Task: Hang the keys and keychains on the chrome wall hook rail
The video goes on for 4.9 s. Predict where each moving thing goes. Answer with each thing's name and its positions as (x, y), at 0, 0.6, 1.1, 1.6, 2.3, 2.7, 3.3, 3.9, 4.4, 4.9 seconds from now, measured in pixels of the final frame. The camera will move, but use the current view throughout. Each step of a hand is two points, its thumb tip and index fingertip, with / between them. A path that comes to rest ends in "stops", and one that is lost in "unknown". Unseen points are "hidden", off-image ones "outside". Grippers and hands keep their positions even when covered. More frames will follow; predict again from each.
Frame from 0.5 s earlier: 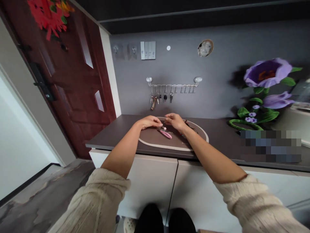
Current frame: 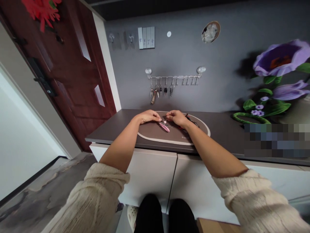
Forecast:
keychain with pink loop strap: (164, 126) (160, 121) (160, 119) (160, 116) (164, 114) (172, 102) (176, 91) (175, 95) stops
left hand: (162, 120)/(161, 121) (161, 111)/(161, 111) (161, 108)/(161, 107) (162, 107)/(163, 106) (167, 107)/(167, 107) (169, 99)/(169, 102) (169, 107)/(169, 110) (167, 107)/(168, 110) (170, 110)/(170, 111) (180, 116)/(180, 116)
right hand: (166, 118)/(166, 116) (165, 115)/(166, 115) (165, 110)/(164, 110) (165, 109)/(165, 110) (169, 106)/(169, 108) (178, 94)/(178, 96) (182, 85)/(181, 85) (181, 89)/(179, 89) (181, 92)/(179, 92) (185, 99)/(185, 97)

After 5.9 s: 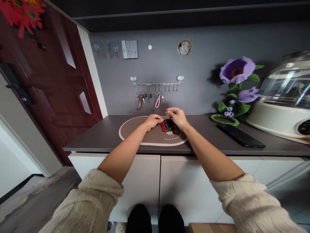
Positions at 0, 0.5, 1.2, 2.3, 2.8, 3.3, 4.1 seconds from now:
keys with red strap: (164, 126) (161, 119) (161, 116) (166, 114) (169, 99) (167, 96) (166, 98)
left hand: (165, 120)/(164, 121) (162, 113)/(161, 114) (161, 110)/(160, 110) (163, 106)/(163, 106) (161, 105)/(162, 108) (159, 108)/(160, 110) (158, 107)/(160, 110)
right hand: (168, 112)/(167, 110) (166, 113)/(165, 112) (163, 114)/(162, 113) (167, 106)/(167, 108) (170, 93)/(170, 95) (169, 92)/(168, 90) (168, 95)/(168, 93)

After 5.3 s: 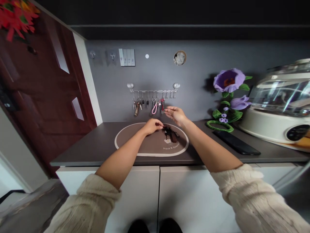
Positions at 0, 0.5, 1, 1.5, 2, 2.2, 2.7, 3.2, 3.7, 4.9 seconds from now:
key bunch with brown leather fob: (170, 134) (170, 134) (169, 134) (169, 132) (168, 131) (168, 130) (167, 131) (168, 130) (169, 127) (167, 107)
left hand: (163, 128)/(164, 126) (163, 132)/(165, 131) (163, 130)/(164, 129) (163, 124)/(162, 124) (163, 120)/(162, 119) (163, 118)/(162, 118) (164, 118)/(163, 117) (164, 117)/(164, 115) (163, 116)/(163, 113) (159, 115)/(160, 115)
right hand: (168, 111)/(168, 108) (168, 119)/(167, 118) (168, 120)/(167, 119) (167, 121)/(166, 120) (165, 121)/(164, 121) (165, 121)/(164, 120) (165, 121)/(165, 121) (167, 118)/(166, 119) (169, 114)/(169, 116) (170, 96)/(170, 96)

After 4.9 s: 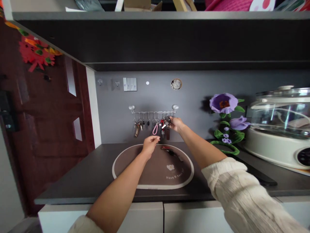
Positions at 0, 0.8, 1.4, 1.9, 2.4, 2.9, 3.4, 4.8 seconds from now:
black-headed keys on ring: (177, 156) (177, 156) (177, 156) (177, 156) (174, 154) (171, 153) (168, 151) (166, 146)
left hand: (159, 137)/(160, 137) (159, 138)/(159, 137) (158, 138)/(159, 138) (160, 142)/(161, 141) (162, 150)/(162, 150) (161, 151)/(162, 149) (164, 147)/(163, 148) (159, 139)/(161, 141)
right hand: (169, 117)/(169, 117) (168, 121)/(168, 121) (170, 123)/(171, 122) (170, 135)/(169, 133) (168, 151)/(168, 151) (166, 150)/(167, 151) (166, 145)/(167, 145) (167, 142)/(168, 142)

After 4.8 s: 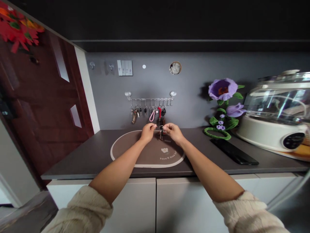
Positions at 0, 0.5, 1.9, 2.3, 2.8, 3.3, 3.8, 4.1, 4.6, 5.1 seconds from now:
black-headed keys on ring: (162, 131) (168, 124) (169, 113) stops
left hand: (156, 125)/(157, 127) (156, 126)/(157, 130) (155, 125)/(156, 129) (155, 125)/(156, 129) (154, 125)/(156, 129) (153, 130)/(155, 131) (154, 134)/(155, 132) (154, 134)/(155, 132) (155, 130)/(156, 130) (157, 129)/(158, 130)
right hand: (163, 127)/(164, 128) (170, 120)/(170, 122) (170, 107)/(171, 107) (171, 109)/(170, 108) (172, 112)/(172, 111) (164, 128)/(163, 127) (159, 135)/(160, 135) (159, 135)/(160, 135) (160, 132)/(159, 132) (159, 128)/(159, 127)

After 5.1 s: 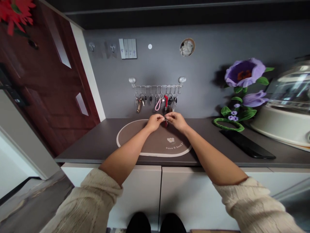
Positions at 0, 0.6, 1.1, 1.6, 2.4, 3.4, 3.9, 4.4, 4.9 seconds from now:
key bunch with brown leather fob: (170, 105) (170, 105) (170, 105) (170, 105) (170, 105) (170, 105) (170, 105) (170, 105) (169, 98)
keychain with reddish tag: (166, 121) (166, 119) (171, 113) (183, 100) (182, 100) (179, 99) (179, 99) (179, 99) (175, 97)
left hand: (164, 119)/(165, 120) (165, 115)/(165, 116) (165, 115)/(165, 115) (163, 116)/(164, 118) (162, 115)/(162, 117) (150, 127)/(134, 99) (142, 137)/(125, 110) (144, 105)/(134, 100) unknown
right hand: (166, 117)/(166, 117) (167, 115)/(167, 116) (172, 110)/(173, 113) (184, 96)/(184, 95) (181, 97)/(181, 97) (167, 120)/(180, 100) (165, 133)/(173, 111) (173, 103)/(187, 97) (161, 99)/(178, 97)

